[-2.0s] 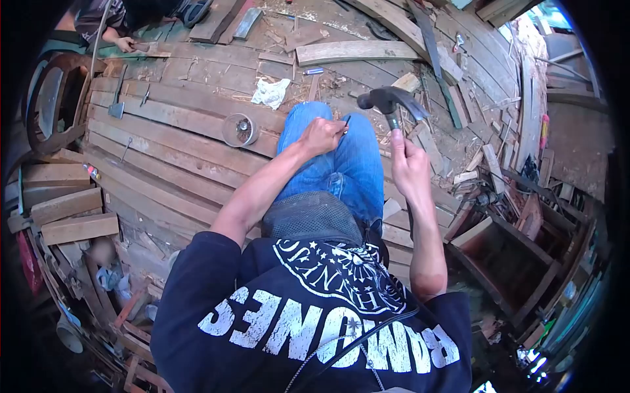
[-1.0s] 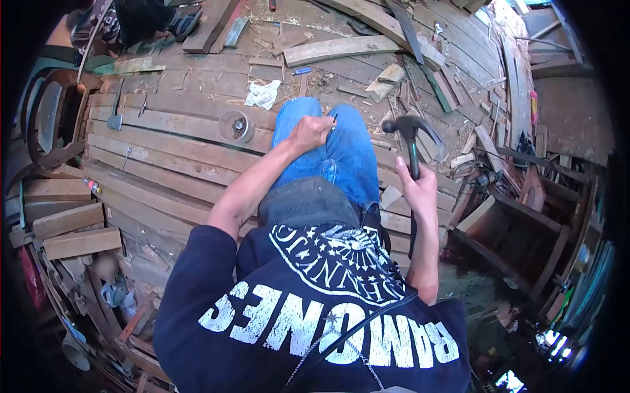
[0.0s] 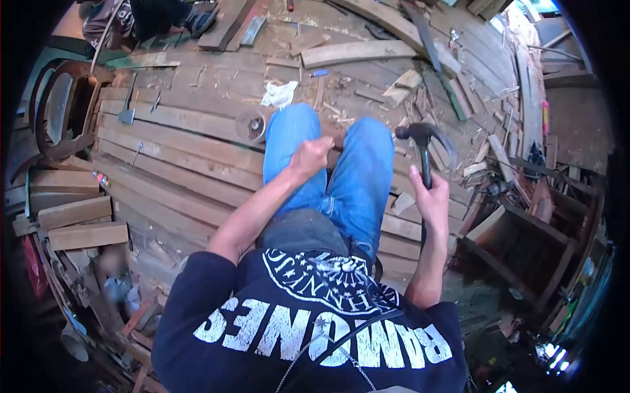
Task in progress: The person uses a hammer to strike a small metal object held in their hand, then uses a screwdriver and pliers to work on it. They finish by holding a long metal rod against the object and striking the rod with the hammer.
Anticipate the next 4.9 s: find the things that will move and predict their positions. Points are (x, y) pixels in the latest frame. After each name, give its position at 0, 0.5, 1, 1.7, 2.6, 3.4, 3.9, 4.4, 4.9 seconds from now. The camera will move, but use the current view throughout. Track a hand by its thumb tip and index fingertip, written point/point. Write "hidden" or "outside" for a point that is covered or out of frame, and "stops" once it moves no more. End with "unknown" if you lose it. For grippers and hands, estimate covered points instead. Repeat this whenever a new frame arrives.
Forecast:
claw hammer with black handle: (425, 157) (455, 163) (480, 215) (485, 207) (386, 146) (392, 157) (386, 158) (381, 159) (394, 156)
small thin metal piece: (332, 140) (346, 129) (349, 137) (332, 129) (351, 139) stops
left hand: (329, 147)/(329, 147) (335, 137)/(341, 135) (338, 144)/(345, 142) (325, 135)/(332, 132) (341, 140)/(351, 138) (339, 143)/(350, 139) (333, 145)/(352, 140) stops
right hand: (411, 169)/(415, 186) (438, 171)/(438, 191) (459, 222)/(449, 239) (467, 214)/(460, 232) (389, 157)/(389, 178) (389, 167)/(389, 181) (384, 169)/(384, 180) (382, 171)/(383, 186) (388, 166)/(386, 180)

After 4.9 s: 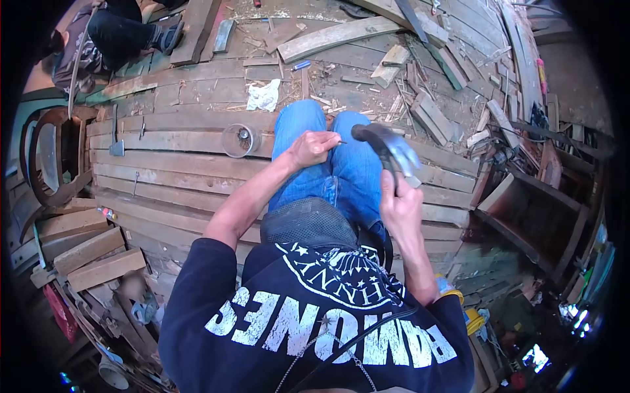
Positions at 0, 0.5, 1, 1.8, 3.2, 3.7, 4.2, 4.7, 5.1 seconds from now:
claw hammer with black handle: (389, 157) (384, 163) (373, 163) (389, 162) (376, 162) (383, 158) (375, 163) stops
left hand: (322, 145)/(341, 139) (325, 147)/(338, 142) (323, 146)/(342, 139) (331, 146)/(337, 141) (352, 144)/(350, 146) stops
right hand: (384, 170)/(384, 183) (379, 177)/(382, 191) (372, 178)/(378, 189) (383, 175)/(386, 190) (373, 172)/(379, 189) (380, 169)/(383, 186) (371, 178)/(377, 181) stops

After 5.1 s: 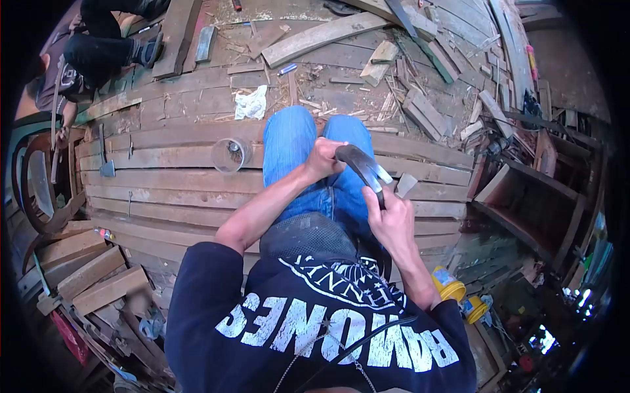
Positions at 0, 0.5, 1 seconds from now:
claw hammer with black handle: (370, 177) (385, 178) (382, 174)

